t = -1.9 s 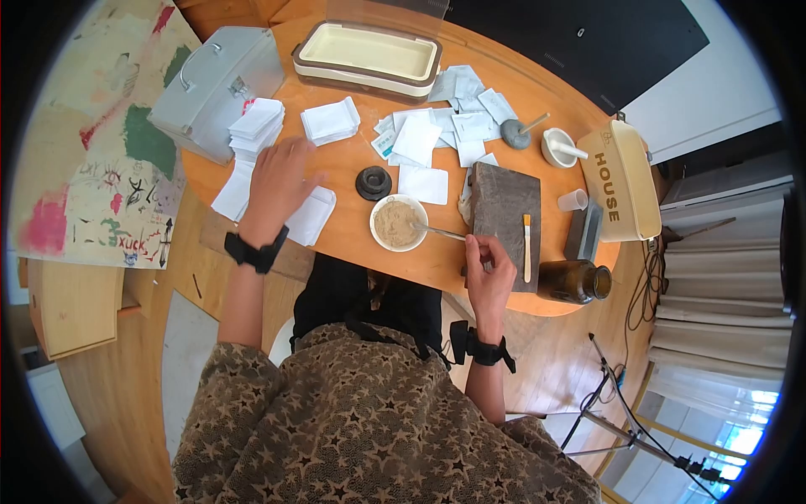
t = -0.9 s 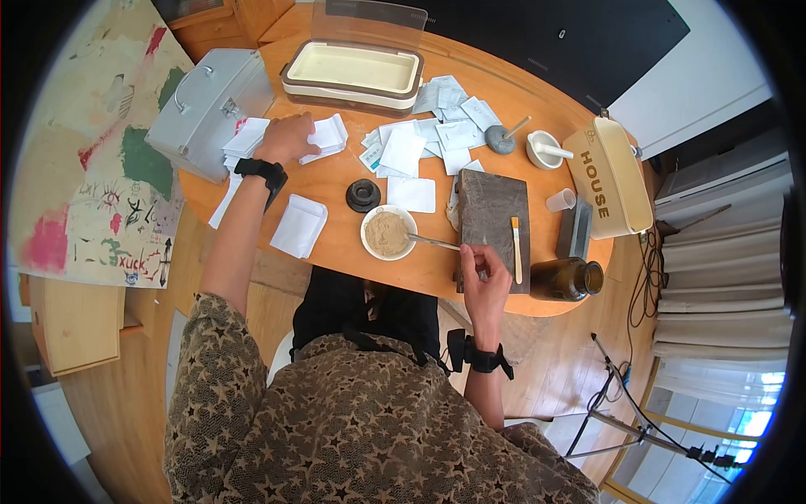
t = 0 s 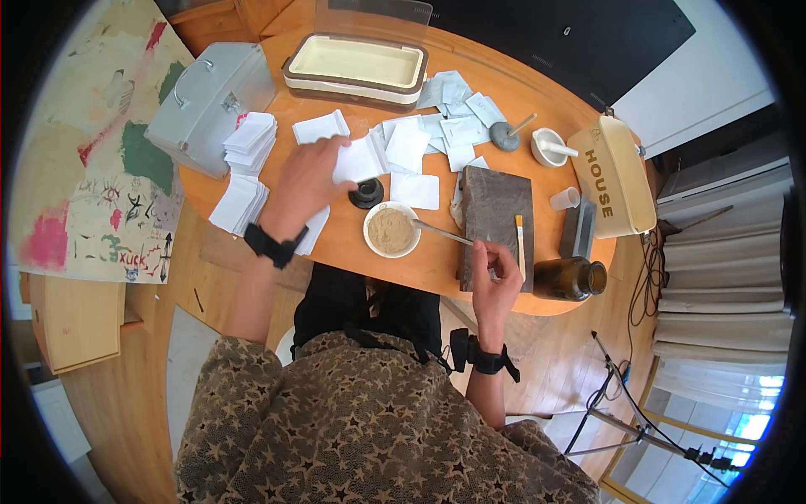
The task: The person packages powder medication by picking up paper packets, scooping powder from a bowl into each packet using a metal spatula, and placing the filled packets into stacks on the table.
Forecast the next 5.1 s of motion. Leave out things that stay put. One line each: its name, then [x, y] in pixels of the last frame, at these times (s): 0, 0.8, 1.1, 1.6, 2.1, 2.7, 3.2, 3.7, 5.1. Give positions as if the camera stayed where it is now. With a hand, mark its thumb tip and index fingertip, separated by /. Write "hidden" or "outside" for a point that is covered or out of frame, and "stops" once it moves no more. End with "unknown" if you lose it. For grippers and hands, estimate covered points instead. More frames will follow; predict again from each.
white paper packet: [359, 159] [393, 221] [393, 222] hidden hidden [395, 220] [404, 218] [410, 216] [303, 220]
left hand: [344, 185]/[343, 147] [379, 246]/[386, 201] [378, 249]/[384, 200] unknown
right hand: [477, 244]/[477, 248] [481, 239]/[479, 244] [483, 240]/[481, 244] [481, 241]/[479, 247] [482, 242]/[480, 248] [480, 242]/[478, 248] [470, 244]/[471, 247] [465, 250]/[468, 249] [460, 243]/[461, 248]

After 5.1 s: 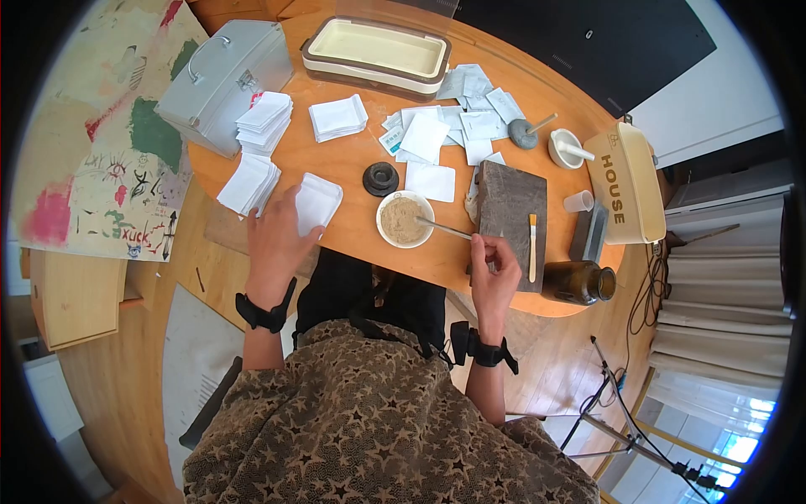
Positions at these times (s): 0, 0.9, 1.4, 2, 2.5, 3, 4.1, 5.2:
white paper packet: [338, 116] [338, 116] [338, 116] [338, 116] [342, 115] [359, 114] [403, 215] [406, 211]
left hand: [315, 230]/[294, 187] [322, 231]/[297, 187] [324, 225]/[301, 178] [329, 141]/[321, 107] [335, 133]/[329, 105] [344, 139]/[341, 98] [389, 243]/[391, 191] [394, 239]/[393, 187]

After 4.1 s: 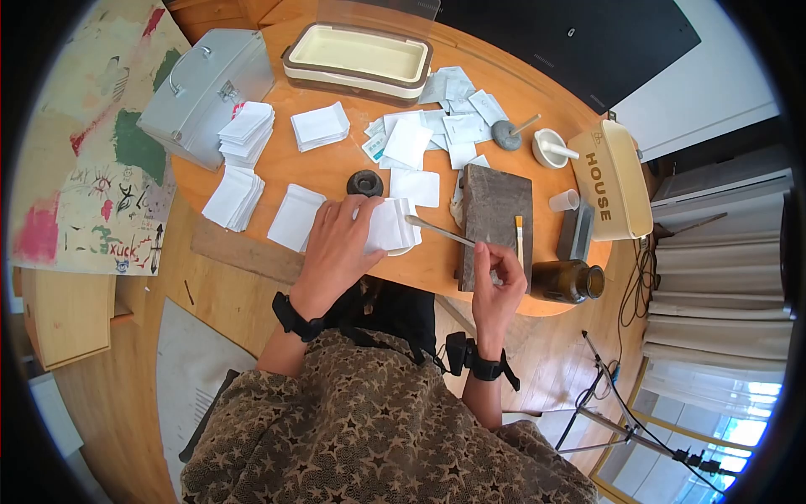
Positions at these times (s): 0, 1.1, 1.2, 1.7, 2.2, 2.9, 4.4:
metal spatula: hidden [447, 229] [449, 229] [448, 230] [439, 237] [450, 226] [431, 231]
white paper packet: [389, 224] [392, 220] [389, 219] [390, 223] [398, 226] [341, 201] [302, 213]
left hand: [376, 252]/[376, 200] [381, 247]/[378, 196] [379, 247]/[374, 195] [378, 251]/[373, 198] [387, 253]/[384, 200] [341, 235]/[323, 185] [313, 237]/[290, 204]

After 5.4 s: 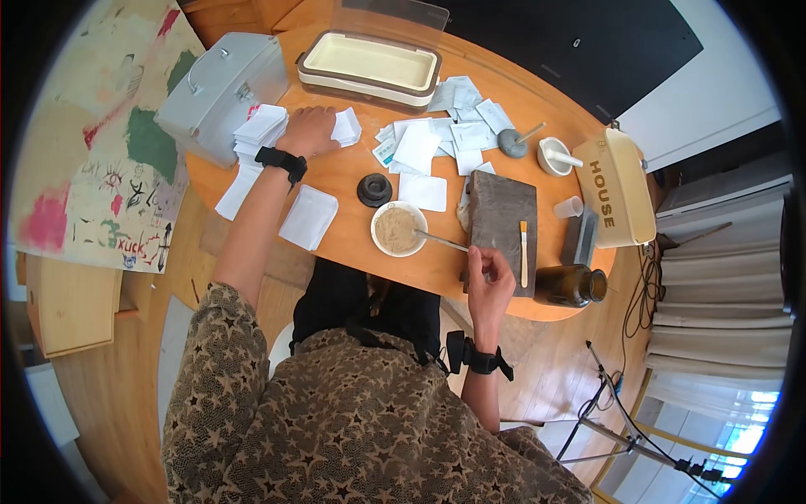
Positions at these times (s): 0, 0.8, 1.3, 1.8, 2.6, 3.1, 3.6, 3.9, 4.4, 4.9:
white paper packet: [338, 129] [377, 172] [398, 226] [403, 228] [405, 224] [400, 225] [399, 224] [409, 225] [417, 230] [411, 227]
left hand: [333, 145]/[329, 117] [362, 197]/[366, 152] [384, 254]/[387, 205] [390, 256]/[395, 205] [395, 246]/[389, 196] [394, 242]/[387, 193] [392, 237]/[386, 192] [398, 242]/[396, 194] [399, 248]/[411, 203] [396, 245]/[401, 199]

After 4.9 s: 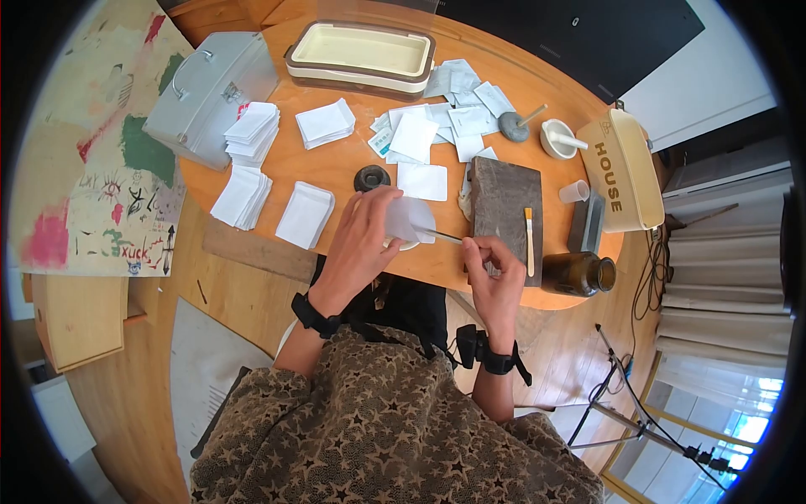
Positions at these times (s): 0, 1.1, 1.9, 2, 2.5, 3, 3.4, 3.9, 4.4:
metal spatula: [441, 236] [454, 213] [436, 226] [435, 228] [434, 230] [439, 228] [443, 232] [443, 231] [456, 223]
white paper packet: [409, 220] [336, 200] [303, 212] [303, 211] [299, 207] [295, 222] stops
white paper packet: [325, 122] [325, 122] [325, 122] [325, 122] [325, 122] [325, 122] [330, 121] [330, 120] [364, 156]
left hand: [395, 240]/[397, 193] [346, 233]/[327, 186] [317, 238]/[297, 215] [318, 238]/[296, 213] [318, 228]/[288, 194] [315, 157]/[300, 125] [326, 140]/[316, 113] [326, 142]/[318, 109] [352, 181]/[353, 131]
right hand: [465, 242]/[468, 250] [492, 237]/[493, 238] [463, 235]/[466, 240] [461, 235]/[464, 241] [458, 235]/[463, 241] [464, 236]/[467, 243] [468, 242]/[471, 247] [469, 241]/[472, 247] [489, 240]/[489, 243]

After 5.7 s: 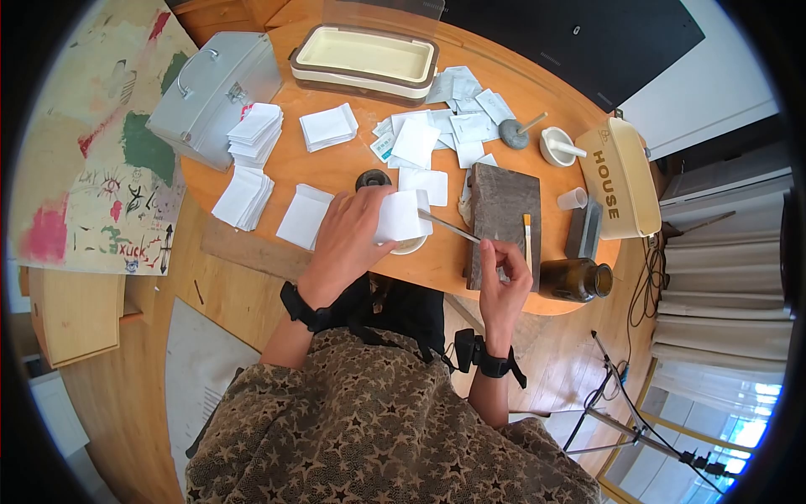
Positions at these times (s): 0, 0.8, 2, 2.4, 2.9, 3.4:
white paper packet: [401, 215] [420, 203] [308, 201] [311, 212] stops
left hand: [390, 243]/[389, 191] [411, 222]/[415, 176] [315, 226]/[291, 201] [317, 237]/[295, 222] stops
right hand: [486, 243]/[485, 249] [475, 244]/[478, 243] [482, 242]/[483, 244] [475, 244]/[477, 245] [469, 244]/[471, 245] [467, 243]/[468, 247]

